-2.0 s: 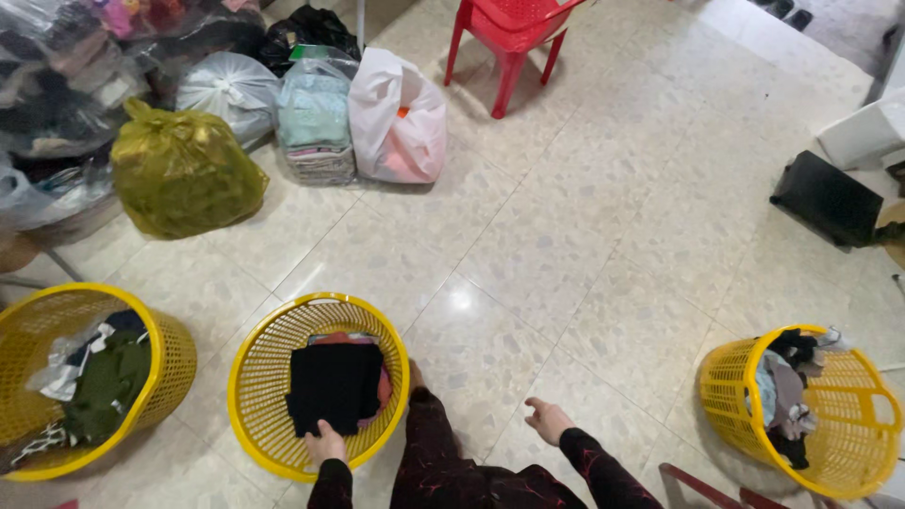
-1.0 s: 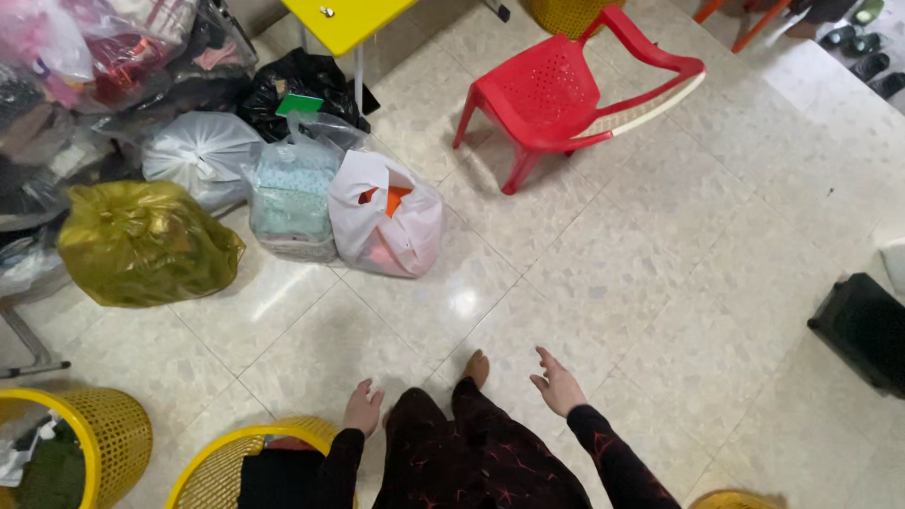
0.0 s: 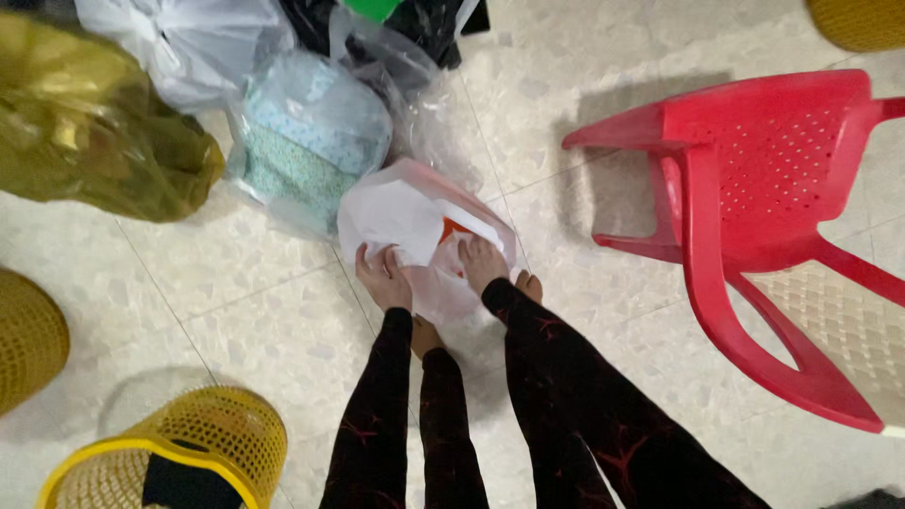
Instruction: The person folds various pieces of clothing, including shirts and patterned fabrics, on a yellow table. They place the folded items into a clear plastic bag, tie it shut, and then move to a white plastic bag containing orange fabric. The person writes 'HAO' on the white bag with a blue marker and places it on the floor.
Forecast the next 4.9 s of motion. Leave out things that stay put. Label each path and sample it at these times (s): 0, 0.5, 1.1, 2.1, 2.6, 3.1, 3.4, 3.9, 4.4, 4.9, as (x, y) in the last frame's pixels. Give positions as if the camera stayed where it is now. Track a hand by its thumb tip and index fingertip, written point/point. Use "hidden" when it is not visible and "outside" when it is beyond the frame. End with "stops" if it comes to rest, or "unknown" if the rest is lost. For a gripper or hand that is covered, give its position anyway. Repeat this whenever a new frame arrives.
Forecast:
white plastic bag of orange fabric: (424, 240) (413, 291) (424, 267) outside outside outside outside stops
left hand: (393, 260)/(379, 250) (313, 311)/(326, 314) (229, 267)/(253, 282) outside outside outside outside outside outside outside
right hand: (469, 267)/(466, 246) (507, 348)/(503, 340) (636, 306)/(655, 294) outside outside outside outside outside outside outside

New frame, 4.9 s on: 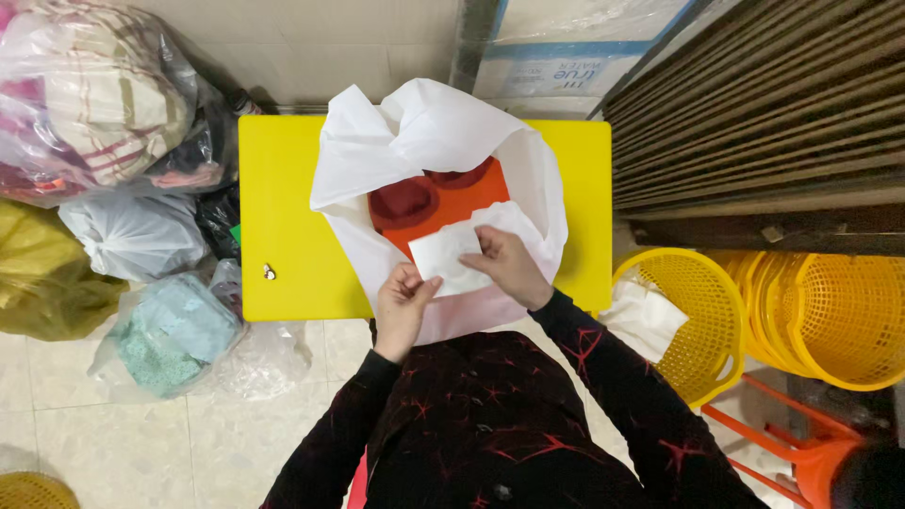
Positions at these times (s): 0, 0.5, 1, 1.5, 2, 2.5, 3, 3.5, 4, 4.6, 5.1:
white plastic bag of orange fabric: (438, 198) (438, 198) (418, 199) (424, 207) (389, 214) (444, 213) (476, 214) (467, 242) (460, 257) (442, 274) (403, 268)
blue marker: (342, 245) (342, 245) (342, 245) (342, 245) (342, 245) (342, 245) (342, 245) (342, 245) (357, 253) (297, 279) (420, 305)
white paper slip: (447, 260) (459, 272) (490, 302) (552, 294) (627, 317) (705, 341) hidden hidden hidden hidden hidden
left hand: (433, 276)/(426, 272) (444, 273)/(441, 268) (441, 278)/(428, 256) (462, 331)/(459, 300) (448, 332)/(451, 318) (434, 320)/(429, 293) (443, 251)/(420, 206) (355, 263)/(346, 249) (369, 275)/(352, 267) (294, 298)/(302, 285) (407, 324)/(412, 295)
right hand: (467, 253)/(465, 242) (482, 257)/(472, 232) (527, 291)/(510, 280) (565, 286)/(576, 287) (561, 291)/(556, 304) (697, 316)/(757, 324) (539, 220)/(576, 177) (515, 300)/(522, 267) (496, 264)/(501, 226) (473, 223)/(465, 186) (441, 305)/(438, 277)

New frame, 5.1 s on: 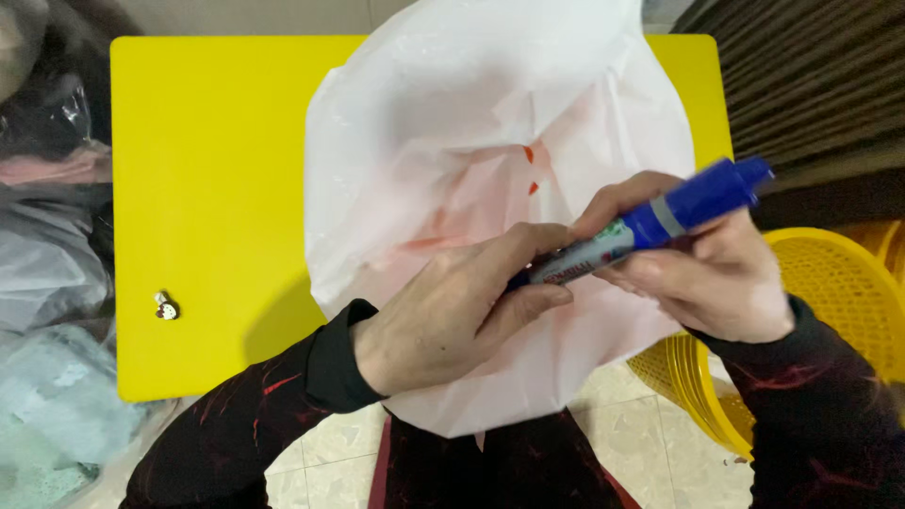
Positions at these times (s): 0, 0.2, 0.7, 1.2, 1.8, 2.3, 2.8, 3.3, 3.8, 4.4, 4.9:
white plastic bag of orange fabric: (502, 212) (502, 212) (555, 151) (623, 141) (845, 149) (845, 149) (717, 154) (672, 155) stops
blue marker: (636, 230) (838, 152) (681, 169) (641, 186) (706, 213) (681, 227) (655, 132) (641, 155) (628, 157) (641, 144) (657, 145)
blue marker cap: (519, 280) (692, 133) (706, 120) (646, 128) (633, 202) (622, 266) (538, 188) (517, 177) stops
left hand: (560, 301)/(565, 234) (506, 246)/(488, 209) (460, 165)/(447, 153) (558, 254)/(567, 212) (648, 260)/(651, 203) (630, 282)/(617, 262) (567, 226)/(564, 185) (579, 244)/(536, 168) stops
right hand: (664, 239)/(620, 189) (839, 186)/(803, 156) (634, 212)/(661, 156) (611, 237)/(632, 194) (681, 215)/(672, 198) (696, 200)/(700, 212) (643, 134)/(649, 121) (601, 170)/(618, 162) (590, 175)/(608, 171) (603, 159)/(623, 153) (616, 169)/(630, 165)

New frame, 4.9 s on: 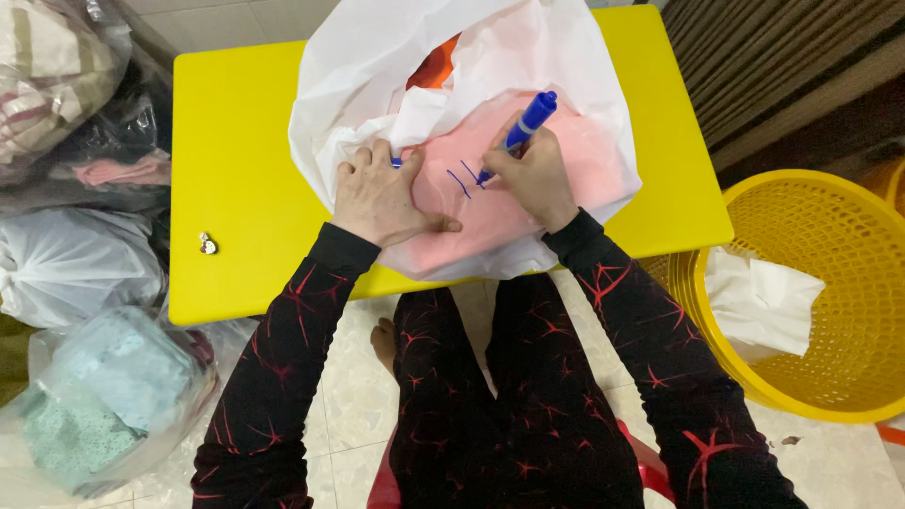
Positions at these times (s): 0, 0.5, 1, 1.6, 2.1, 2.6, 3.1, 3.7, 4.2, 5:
blue marker: (519, 134) (504, 135) (527, 124) (516, 126) (521, 115) (539, 111) (519, 118) (538, 111) (549, 104) (535, 118)
right hand: (486, 158)/(497, 154) (473, 160)/(486, 155) (494, 142)/(510, 133) (489, 150)/(500, 148) (490, 137)/(503, 133) (505, 136)/(518, 134) (493, 140)/(505, 136) (504, 134)/(520, 127) (511, 125)/(526, 119) (505, 142)/(519, 136)

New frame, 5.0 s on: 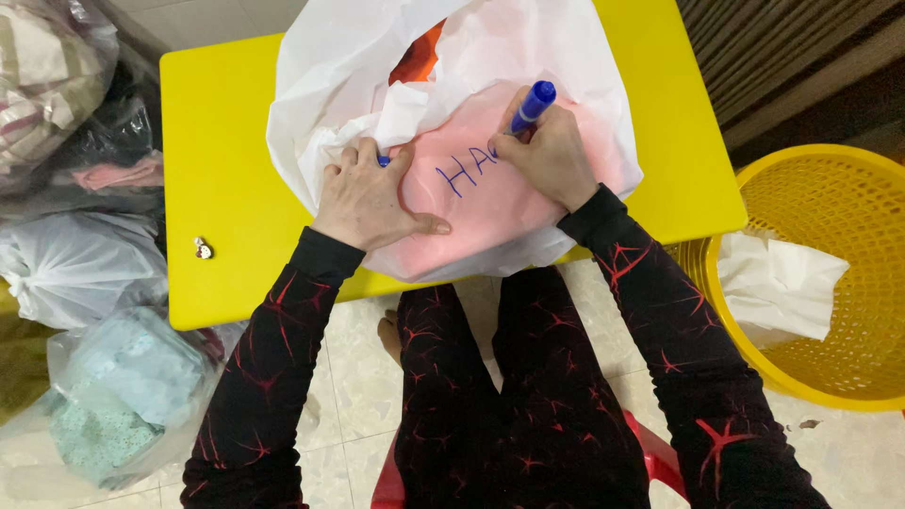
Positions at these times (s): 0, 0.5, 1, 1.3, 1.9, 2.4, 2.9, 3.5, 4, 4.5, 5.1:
white plastic bag of orange fabric: (454, 134) (454, 133) (454, 135) (454, 136) (455, 136) (451, 136) (454, 136) (453, 135) (453, 134) (448, 140) (429, 143)
blue marker: (525, 116) (527, 106) (538, 101) (545, 106) (541, 109) (542, 98) (530, 95) (506, 108) (497, 109) (497, 112) (515, 214)
blue marker cap: (383, 161) (383, 160) (382, 160) (383, 160) (384, 159) (382, 161) (385, 162) (386, 163) (387, 160) (383, 160) (398, 246)
left hand: (443, 235)/(405, 153) (443, 236)/(405, 151) (441, 236)/(404, 152) (441, 236)/(405, 153) (443, 236)/(408, 150) (440, 238)/(403, 154) (441, 238)/(405, 157) (443, 238)/(404, 160) (442, 237)/(403, 157) (441, 234)/(403, 147) (407, 261)/(391, 230)
right hand: (495, 142)/(509, 135) (495, 125)/(511, 120) (512, 124)/(527, 124) (511, 130)/(524, 125) (512, 134)/(526, 131) (512, 123)/(529, 122) (501, 118)/(519, 119) (473, 127)/(491, 121) (465, 128)/(478, 124) (471, 126)/(487, 122) (483, 224)/(484, 209)

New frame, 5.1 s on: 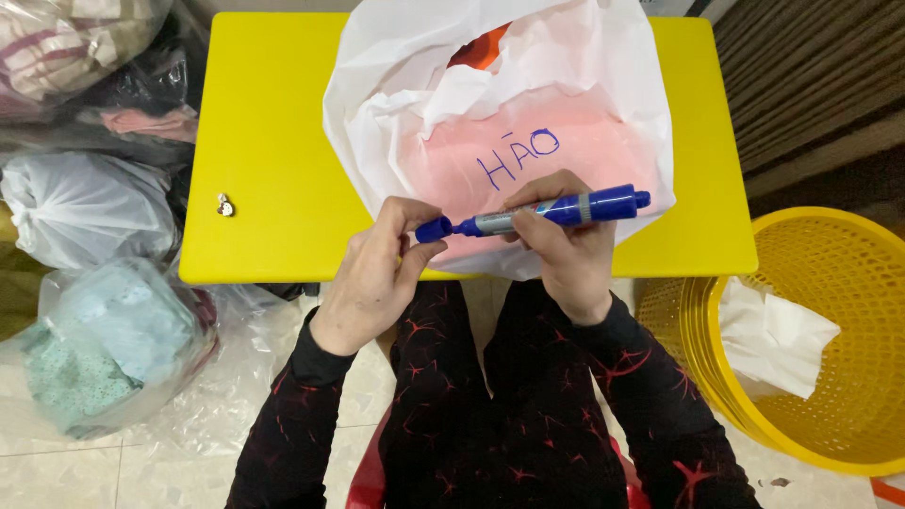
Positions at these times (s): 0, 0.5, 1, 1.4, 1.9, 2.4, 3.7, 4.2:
blue marker: (552, 212) (461, 324) (376, 452) outside (334, 471) (420, 342) (265, 256) (226, 205)
blue marker cap: (433, 229) (411, 324) (400, 362) (399, 362) (404, 349) (415, 305) hidden hidden
left hand: (438, 245)/(428, 212) (421, 330)/(428, 283) (342, 390)/(433, 293) (367, 305)/(423, 231) (372, 307)/(429, 242) (386, 287)/(418, 264) (292, 278)/(288, 272) (253, 245)/(228, 239)
right hand: (519, 218)/(521, 204) (479, 301)/(470, 286) (465, 370)/(452, 343) (422, 394)/(441, 371) (426, 368)/(438, 354) (446, 308)/(449, 296) (467, 316)/(472, 227) (533, 187)/(519, 122)

